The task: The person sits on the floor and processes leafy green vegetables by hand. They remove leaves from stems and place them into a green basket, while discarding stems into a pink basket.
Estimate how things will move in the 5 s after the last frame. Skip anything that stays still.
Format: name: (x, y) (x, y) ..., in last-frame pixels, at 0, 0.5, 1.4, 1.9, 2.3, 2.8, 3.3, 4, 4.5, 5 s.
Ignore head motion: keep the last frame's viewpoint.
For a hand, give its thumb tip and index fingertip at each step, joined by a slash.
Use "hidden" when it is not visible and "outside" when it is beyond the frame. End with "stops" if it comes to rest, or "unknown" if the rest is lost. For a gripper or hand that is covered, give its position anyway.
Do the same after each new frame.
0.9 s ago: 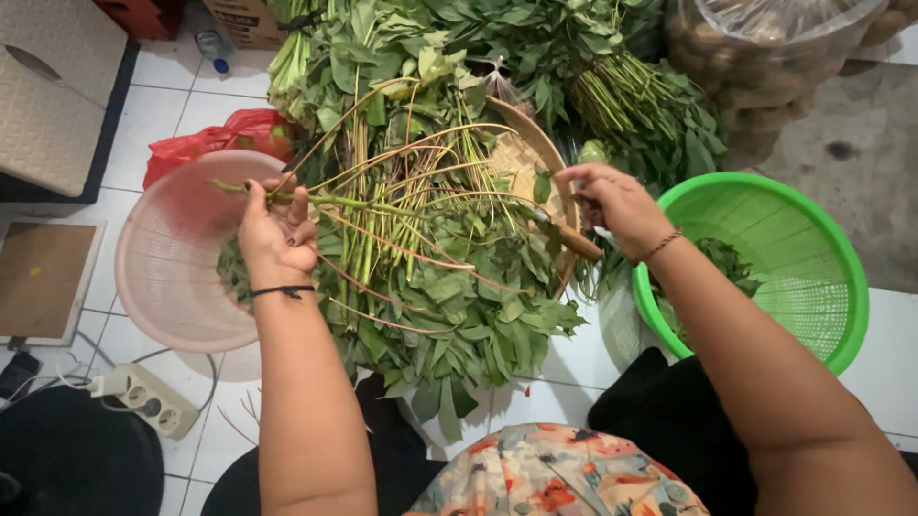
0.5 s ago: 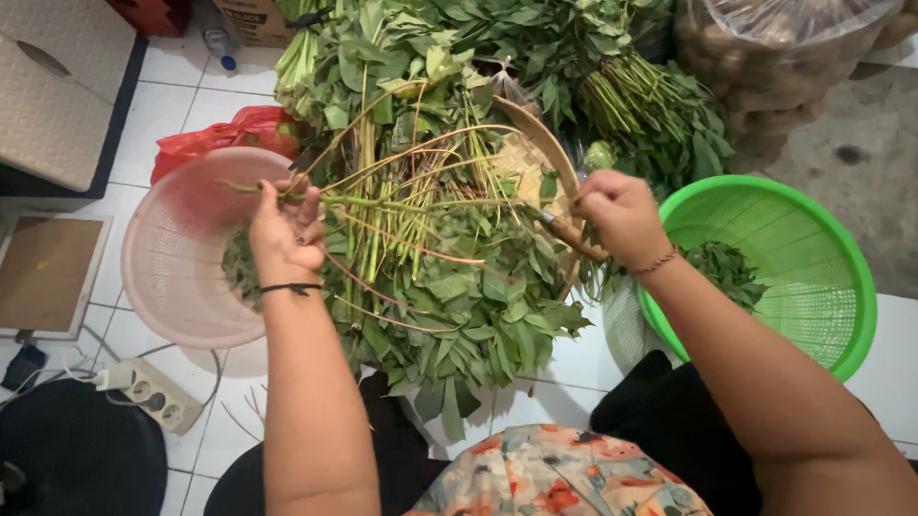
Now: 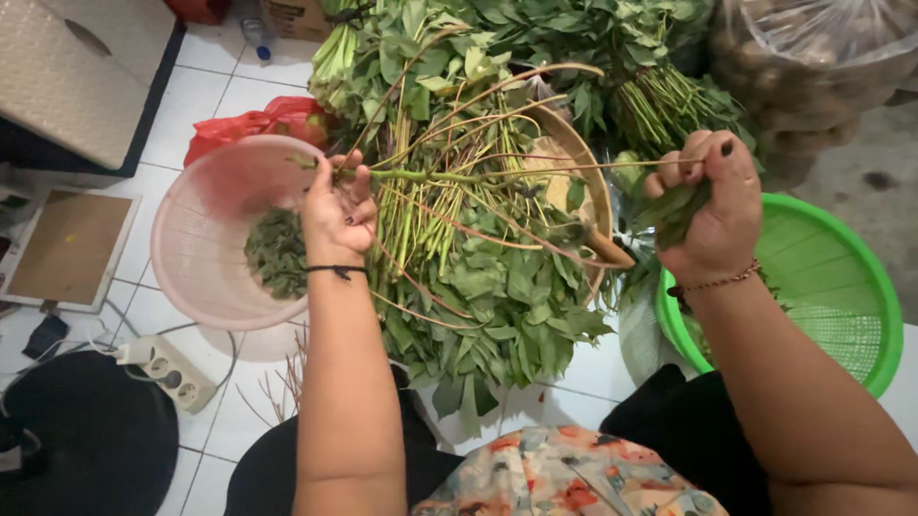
green stem with long reddish stalks: (423, 176) (389, 204) (369, 217) (360, 221) (374, 217) (373, 215) (335, 208) (143, 413) (323, 374) (323, 373)
handful of green leaves: (671, 208) (604, 229) hidden hidden hidden hidden hidden hidden hidden hidden
small bunch of dark young leaves: hidden hidden (512, 229) (572, 214) (492, 220) (467, 216) (525, 206) (522, 223) (345, 199) hidden
left hand: (317, 152)/(335, 153) (275, 172)/(297, 177) (255, 195)/(278, 198) (248, 200)/(271, 201) (271, 187)/(290, 191) (272, 186)/(293, 190) (209, 184)/(240, 191) (106, 366)/(123, 364) (350, 379)/(343, 386) (329, 375)/(325, 369)
right hand: (722, 145)/(706, 179) (594, 232)/(589, 232) (501, 233)/(499, 227) (569, 184)/(558, 193) (476, 228)/(463, 212) (446, 228)/(441, 221) (528, 177)/(525, 179) (514, 187)/(504, 188) (328, 167)/(314, 167) (385, 203)/(375, 195)

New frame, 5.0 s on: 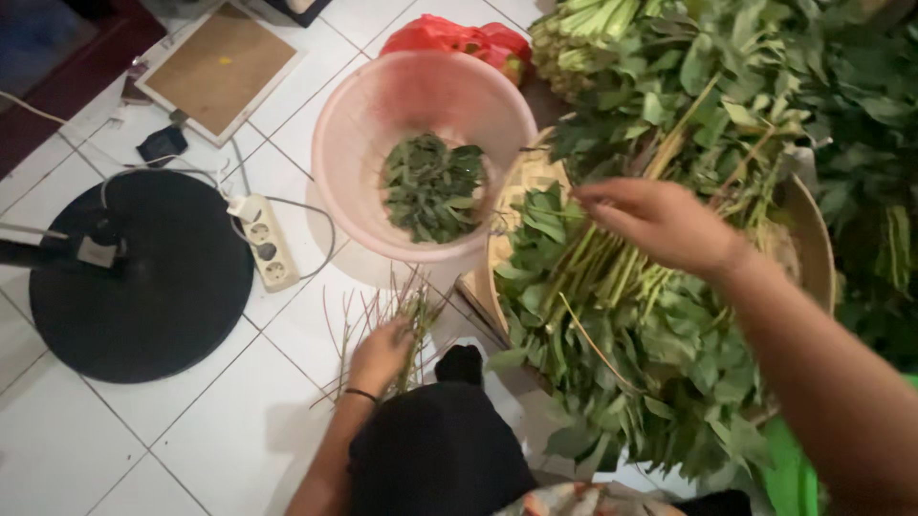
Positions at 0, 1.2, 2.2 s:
leafy green stem: hidden (795, 218) (661, 312)
left hand: (415, 331)/(408, 320) (662, 275)/(664, 244) (696, 206)/(712, 195)
right hand: (604, 215)/(587, 197) (821, 248)/(833, 238) (691, 320)/(679, 301)

